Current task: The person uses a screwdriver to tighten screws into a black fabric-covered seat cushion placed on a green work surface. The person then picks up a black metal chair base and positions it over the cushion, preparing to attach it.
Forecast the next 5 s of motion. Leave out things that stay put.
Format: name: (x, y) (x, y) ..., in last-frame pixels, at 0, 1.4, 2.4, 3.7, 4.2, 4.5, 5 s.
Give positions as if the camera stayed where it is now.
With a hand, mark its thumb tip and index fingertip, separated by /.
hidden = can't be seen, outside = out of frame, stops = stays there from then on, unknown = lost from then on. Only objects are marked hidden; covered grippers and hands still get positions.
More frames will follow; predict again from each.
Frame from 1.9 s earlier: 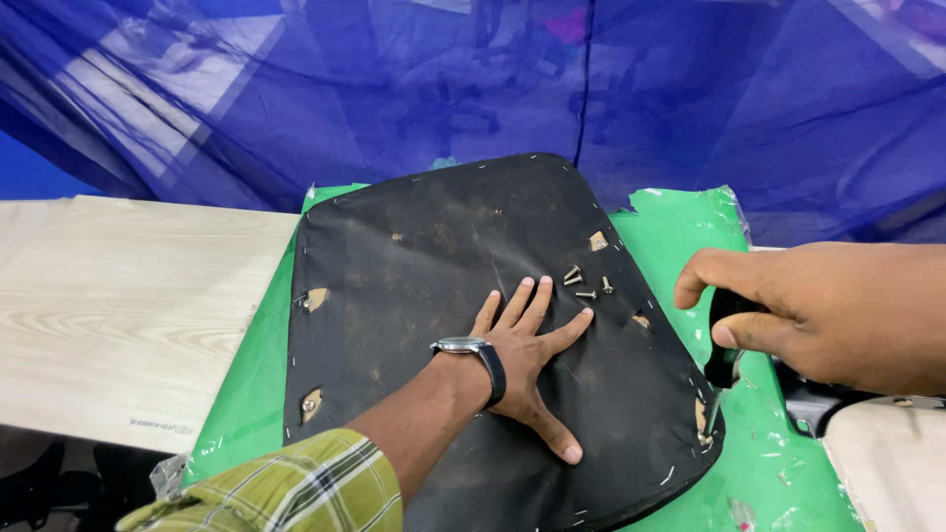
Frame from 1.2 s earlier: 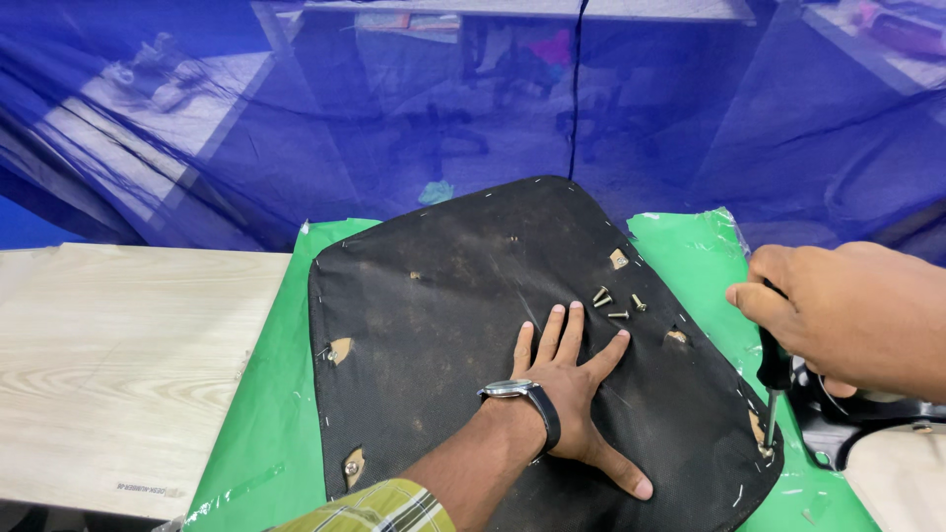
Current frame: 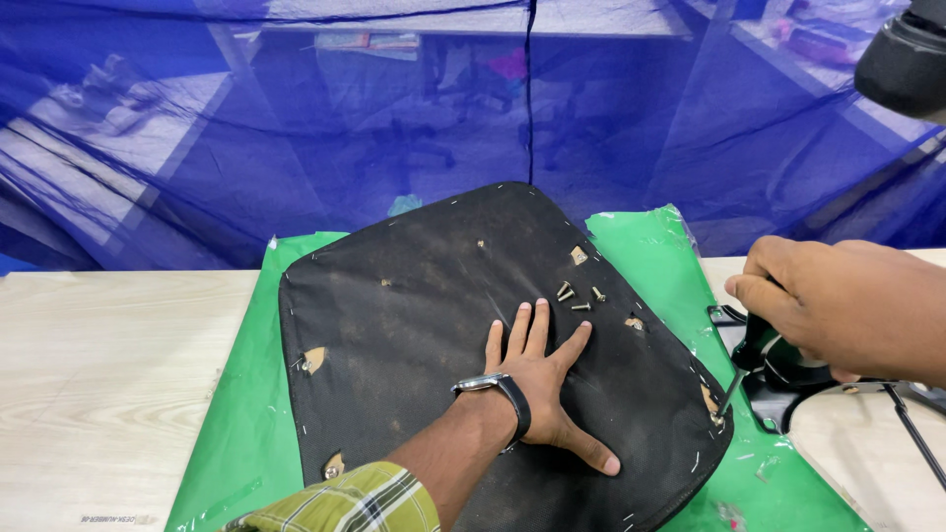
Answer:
black-handled screwdriver: (749, 352) (772, 355) (761, 359) (771, 356) (732, 352) (739, 385) (804, 350)
right hand: (766, 329)/(745, 312) (763, 292)/(818, 329) (751, 334)/(706, 302) (753, 270)/(820, 332) (702, 311)/(714, 320) (742, 380)/(747, 384) (815, 256)/(865, 330)

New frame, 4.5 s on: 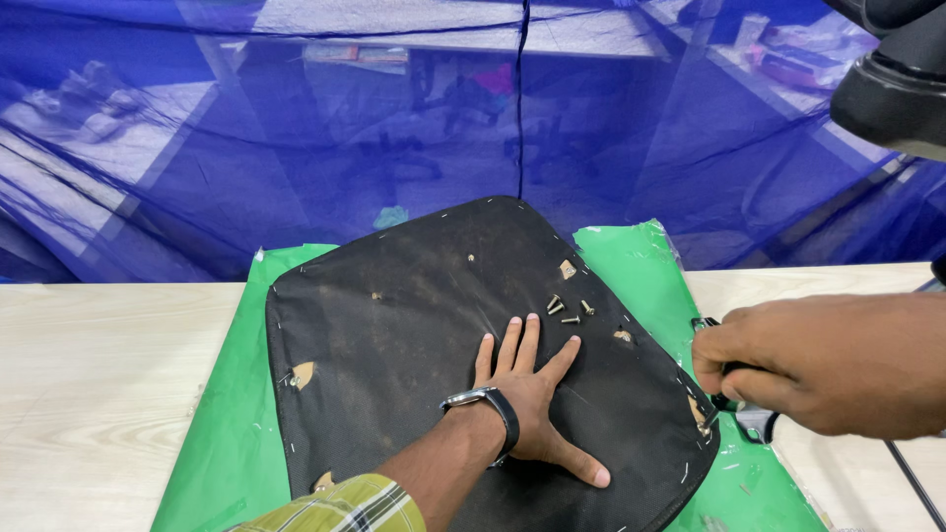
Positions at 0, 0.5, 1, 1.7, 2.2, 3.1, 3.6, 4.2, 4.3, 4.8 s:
black-handled screwdriver: (726, 393) (785, 358) (736, 380) (765, 354) (734, 371) (728, 379) (736, 342) (755, 446) (761, 459) (763, 469)
left hand: (603, 488)/(571, 341) (602, 489)/(571, 339) (602, 487)/(571, 339) (600, 483)/(569, 340) (602, 488)/(569, 340) (604, 487)/(572, 342) (587, 444)/(557, 355) (476, 349)/(448, 286) (472, 350)/(442, 280) (443, 338)/(423, 248)
right hand: (728, 388)/(733, 393) (793, 268)/(841, 339) (723, 359)/(723, 359) (773, 271)/(816, 321) (734, 374)/(694, 356) (734, 387)/(716, 369) (724, 303)/(740, 300) (675, 404)/(712, 404) (667, 412)/(714, 412) (660, 408)/(712, 408)

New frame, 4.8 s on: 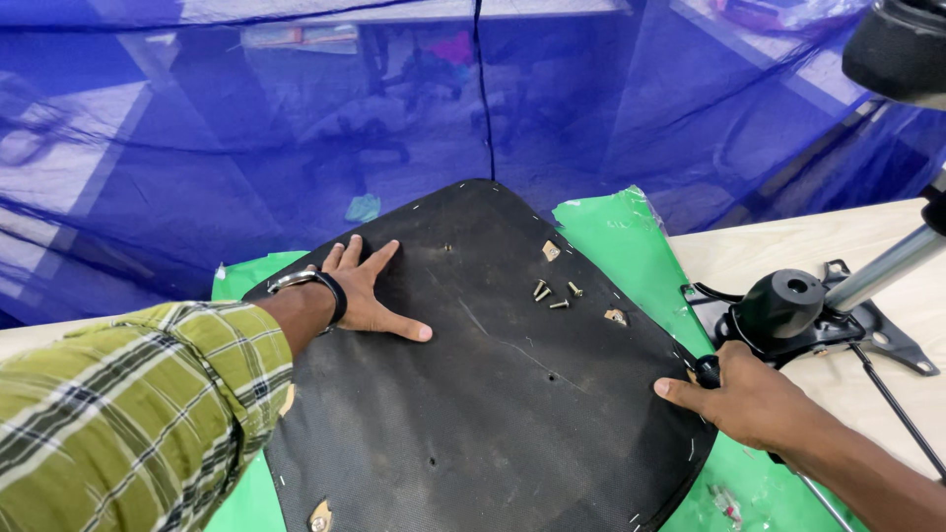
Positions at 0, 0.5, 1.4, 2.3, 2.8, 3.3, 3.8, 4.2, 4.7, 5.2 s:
black-handled screwdriver: (763, 434) (757, 458) (683, 353) (685, 378) (669, 334) (633, 244) (629, 219) stops
black fabric seat cushion: (473, 380) (468, 373) (423, 393) (431, 382) (414, 358) stops
left hand: (424, 340)/(393, 245) (400, 316)/(355, 231) (337, 346)/(254, 288) (477, 375)/(377, 287) (516, 345)/(473, 296) (629, 398)/(554, 288) (621, 329)/(577, 281) (612, 323)/(593, 295) stops
right hand: (655, 385)/(706, 377) (657, 381)/(716, 432) (596, 310)/(616, 317) (595, 331)/(629, 347) (606, 299)/(624, 303) (611, 204)/(627, 226) (616, 188)/(621, 195) stops

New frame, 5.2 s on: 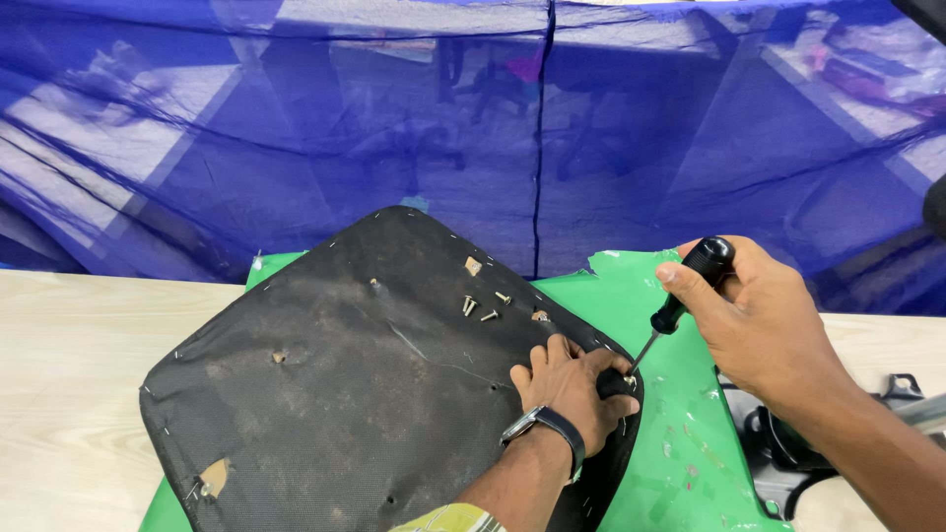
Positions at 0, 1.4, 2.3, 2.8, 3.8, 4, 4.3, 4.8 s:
black-handled screwdriver: (676, 304) (672, 301) (669, 302) (659, 301) (651, 307) (656, 311) (658, 313) (635, 318)
left hand: (633, 411)/(624, 375) (633, 415)/(624, 373) (635, 415)/(625, 375) (632, 411)/(621, 378) (663, 337)/(662, 316) (674, 346)/(644, 346) (676, 358)/(627, 339) (643, 354)/(624, 331)
right hand: (666, 270)/(679, 269) (673, 264)/(684, 256) (666, 265)/(670, 257) (654, 278)/(672, 237) (663, 275)/(636, 243) (659, 267)/(658, 244) (648, 270)/(662, 243) (628, 290)/(619, 268)

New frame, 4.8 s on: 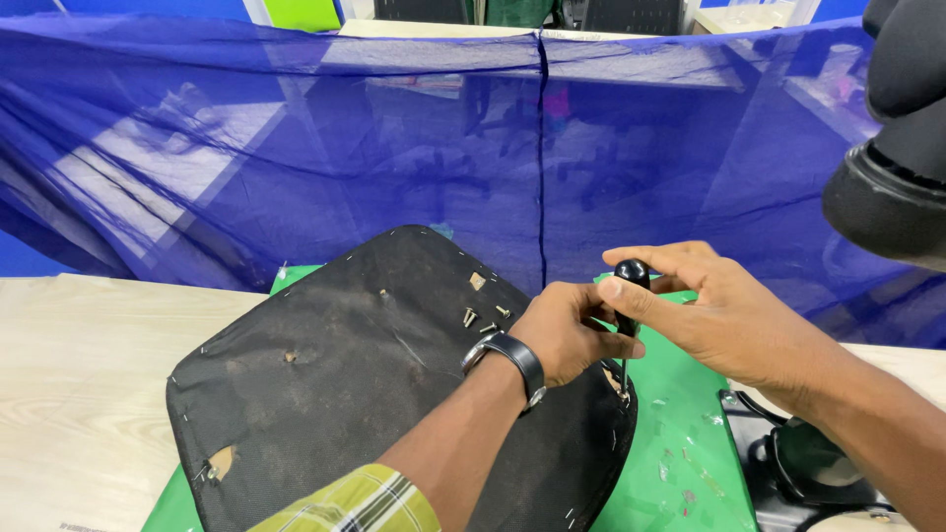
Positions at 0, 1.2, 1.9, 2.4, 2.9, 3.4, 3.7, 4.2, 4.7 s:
black-handled screwdriver: (628, 318) (623, 317) (615, 319) (606, 318) (604, 313) (616, 319) (618, 318) (638, 318) (628, 311)
left hand: (637, 353)/(621, 331) (643, 348)/(639, 318) (623, 345)/(611, 322) (620, 340)/(598, 326) (617, 337)/(622, 321) (634, 355)/(608, 335) (633, 342)/(631, 325) (662, 353)/(651, 330) (659, 344)/(610, 335)
right hand: (616, 289)/(614, 270) (620, 277)/(620, 274) (602, 277)/(601, 270) (590, 285)/(591, 283) (602, 276)/(578, 256) (597, 278)/(599, 276) (627, 268)/(605, 267) (634, 271)/(628, 264) (630, 280)/(632, 274)

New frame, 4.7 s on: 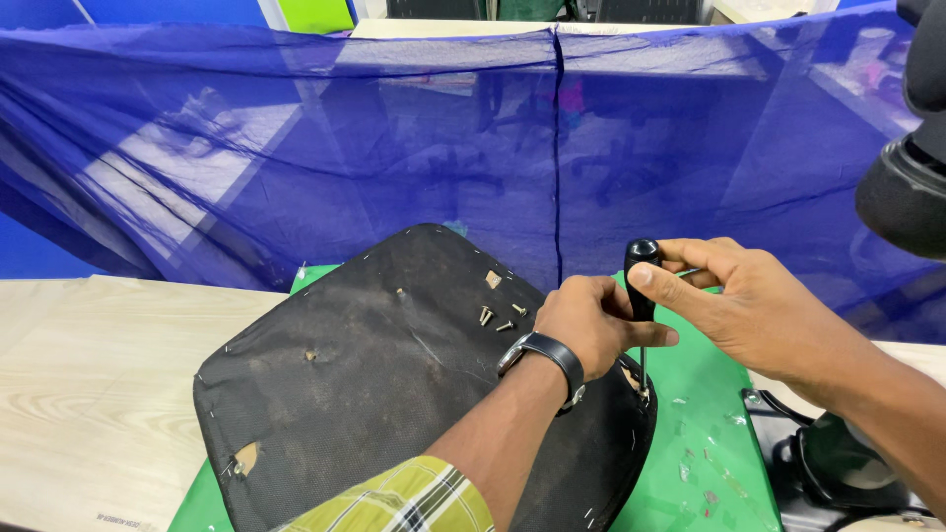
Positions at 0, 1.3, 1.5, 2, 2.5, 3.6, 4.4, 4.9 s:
black-handled screwdriver: (643, 307) (657, 303) (659, 306) (653, 302) (642, 306) (667, 303) (672, 305) (687, 304)
left hand: (676, 341)/(625, 331) (661, 331)/(666, 311) (674, 336)/(638, 323) (679, 326)/(681, 305) (675, 328)/(635, 326) (632, 391)/(644, 373) (649, 391)/(636, 378) (646, 388)/(645, 384)
right hand: (645, 276)/(648, 269) (674, 258)/(652, 253) (650, 260)/(643, 290) (670, 263)/(650, 254) (632, 269)/(637, 264) (656, 274)/(670, 287) (647, 268)/(672, 291) (664, 276)/(692, 302)

